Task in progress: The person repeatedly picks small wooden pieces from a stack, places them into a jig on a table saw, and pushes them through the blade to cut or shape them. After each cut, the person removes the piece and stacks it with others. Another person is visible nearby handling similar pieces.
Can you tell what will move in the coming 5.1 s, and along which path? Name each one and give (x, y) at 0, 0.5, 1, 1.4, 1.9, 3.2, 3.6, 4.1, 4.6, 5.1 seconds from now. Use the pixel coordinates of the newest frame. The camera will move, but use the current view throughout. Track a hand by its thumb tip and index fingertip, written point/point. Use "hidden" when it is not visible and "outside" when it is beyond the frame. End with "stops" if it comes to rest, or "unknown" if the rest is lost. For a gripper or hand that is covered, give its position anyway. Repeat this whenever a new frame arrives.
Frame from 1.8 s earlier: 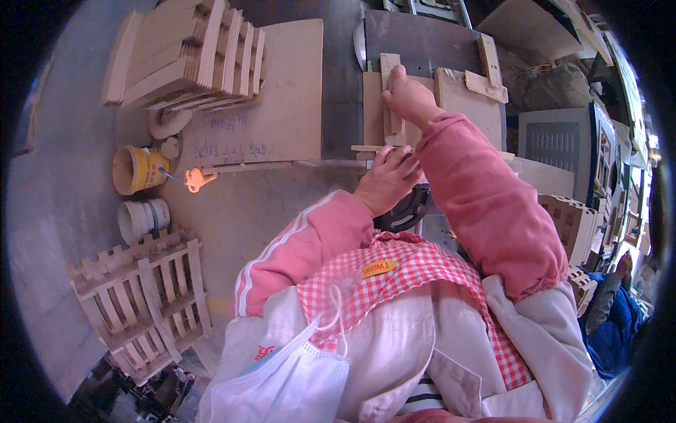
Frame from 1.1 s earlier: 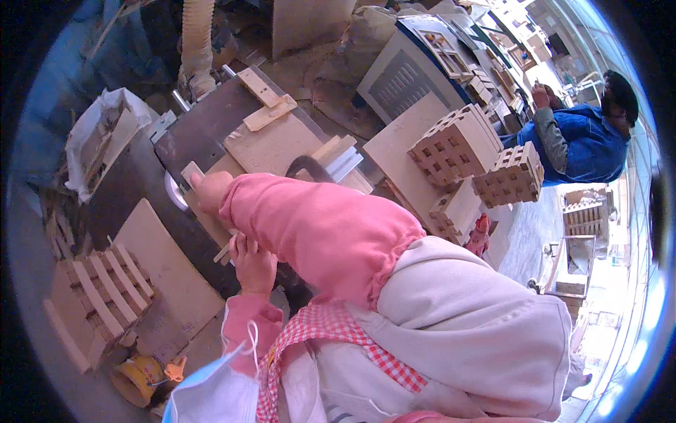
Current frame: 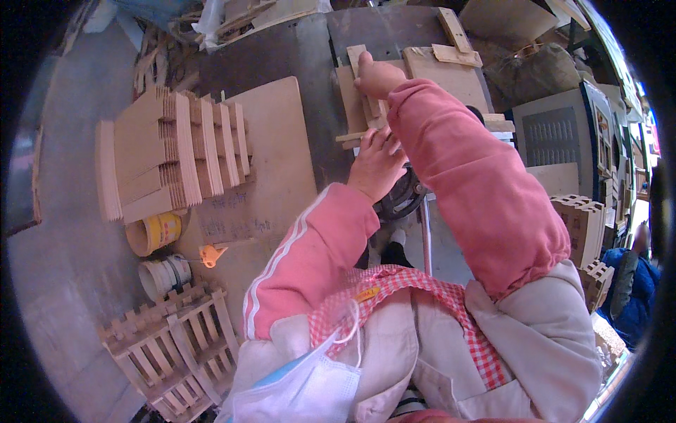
wooden push block: (365, 85) (353, 74) (354, 105) (362, 151) (488, 269) (523, 308) (526, 310) stops
sliding saw table with wooden jig: (414, 70) (423, 67) (436, 111) (437, 146) (444, 170) (418, 154) (407, 149) (410, 146) (411, 147) (417, 149)
bundle of thin wooden slats: (351, 100) (337, 96) (348, 137) (357, 174) (401, 196) stops
left hand: (402, 169)/(409, 146) (388, 157)/(392, 135) (387, 207)/(387, 177) (375, 244)/(382, 220) (391, 251)/(404, 232) (418, 187)/(400, 176) (402, 187)/(392, 176) (405, 187)/(392, 174) (404, 188)/(394, 174) (411, 186)/(400, 177)
right hand: (358, 80)/(369, 66) (351, 70)/(360, 65) (350, 108)/(354, 102) (359, 156)/(363, 140) (482, 279)/(505, 251) (521, 312)/(526, 306) (524, 313)/(529, 308) stops

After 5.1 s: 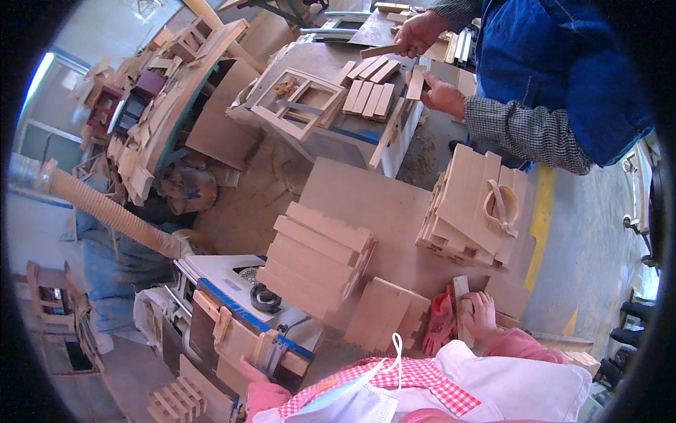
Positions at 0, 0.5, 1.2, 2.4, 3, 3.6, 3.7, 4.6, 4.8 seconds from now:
right hand: (466, 313)/(467, 299) (468, 309)/(470, 296) (473, 302)/(475, 288) stops

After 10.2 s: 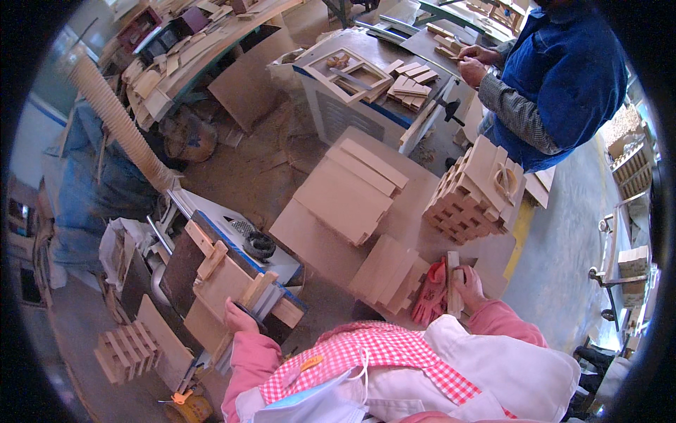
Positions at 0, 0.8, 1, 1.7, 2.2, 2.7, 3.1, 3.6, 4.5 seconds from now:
bundle of thin wooden slats: (206, 323) (206, 323) (206, 323) (206, 323) (206, 323) (221, 312) (221, 316) (215, 323) (202, 329)
left hand: (229, 303)/(230, 299) (231, 299)/(234, 292) (230, 318)/(229, 312) (215, 339)/(211, 331) (208, 338)/(210, 330) (219, 344)/(223, 338) (196, 327)/(200, 321) (196, 333)/(203, 329) (214, 340)/(221, 341)
right hand: (455, 280)/(460, 268) (435, 292)/(438, 282) (398, 315)/(400, 303) (294, 355)/(286, 345) (217, 323)/(207, 314) (213, 300)/(205, 290) (214, 305)/(206, 294) (210, 307)/(201, 300) (231, 330)/(216, 317)

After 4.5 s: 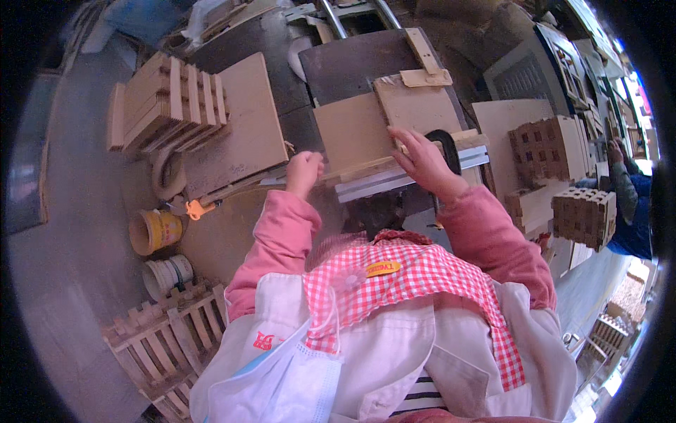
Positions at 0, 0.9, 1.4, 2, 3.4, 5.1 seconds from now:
bundle of thin wooden slats: (352, 130) (351, 129) (347, 129) (343, 127) (337, 120) (248, 184)
left hand: (318, 155)/(320, 162) (322, 119)/(321, 119) (325, 127)/(319, 121) (340, 144)/(335, 136) (338, 163)/(326, 161) (159, 172)/(165, 157)
right hand: (398, 155)/(393, 130) (346, 92)/(341, 90) (345, 107)/(341, 103) (346, 118)/(343, 110) (350, 124)/(342, 111) (275, 190)/(270, 169)

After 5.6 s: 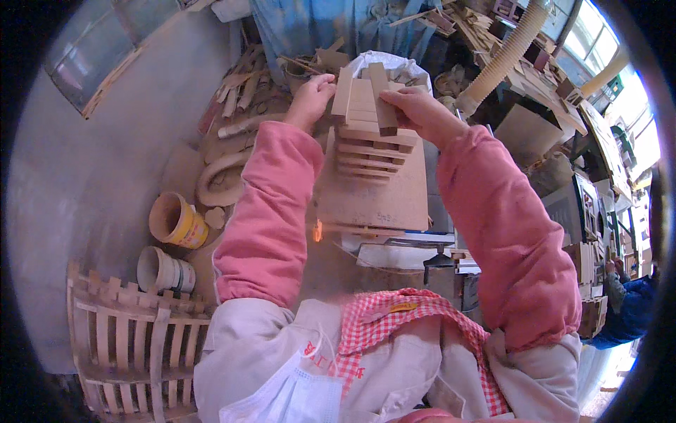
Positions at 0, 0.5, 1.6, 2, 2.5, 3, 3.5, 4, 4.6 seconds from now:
wooden push block: hidden hidden hidden hidden hidden hidden hidden (571, 345) (558, 336)
sliding saw table with wooden jig: (507, 197) (507, 197) (507, 197) (507, 197) (507, 197) (507, 197) (507, 197) (507, 197) (516, 225)
bundle of thin wooden slats: (382, 98) (372, 98) (358, 97) stops
left hand: (332, 84)/(332, 77) (344, 95)/(345, 82) (343, 86)/(352, 85) (333, 83)/(355, 91) (328, 78)/(349, 87) (326, 79)/(351, 85) (306, 81)/(305, 74) (449, 235)/(448, 227) (470, 252)/(470, 242)
right hand: (380, 92)/(378, 100) (365, 93)/(370, 102) (363, 92)/(363, 98) (365, 91)/(361, 99) (367, 96)/(362, 101) (386, 97)/(376, 90) (462, 257)/(458, 246) (486, 294)/(484, 284) (558, 322)/(558, 324)

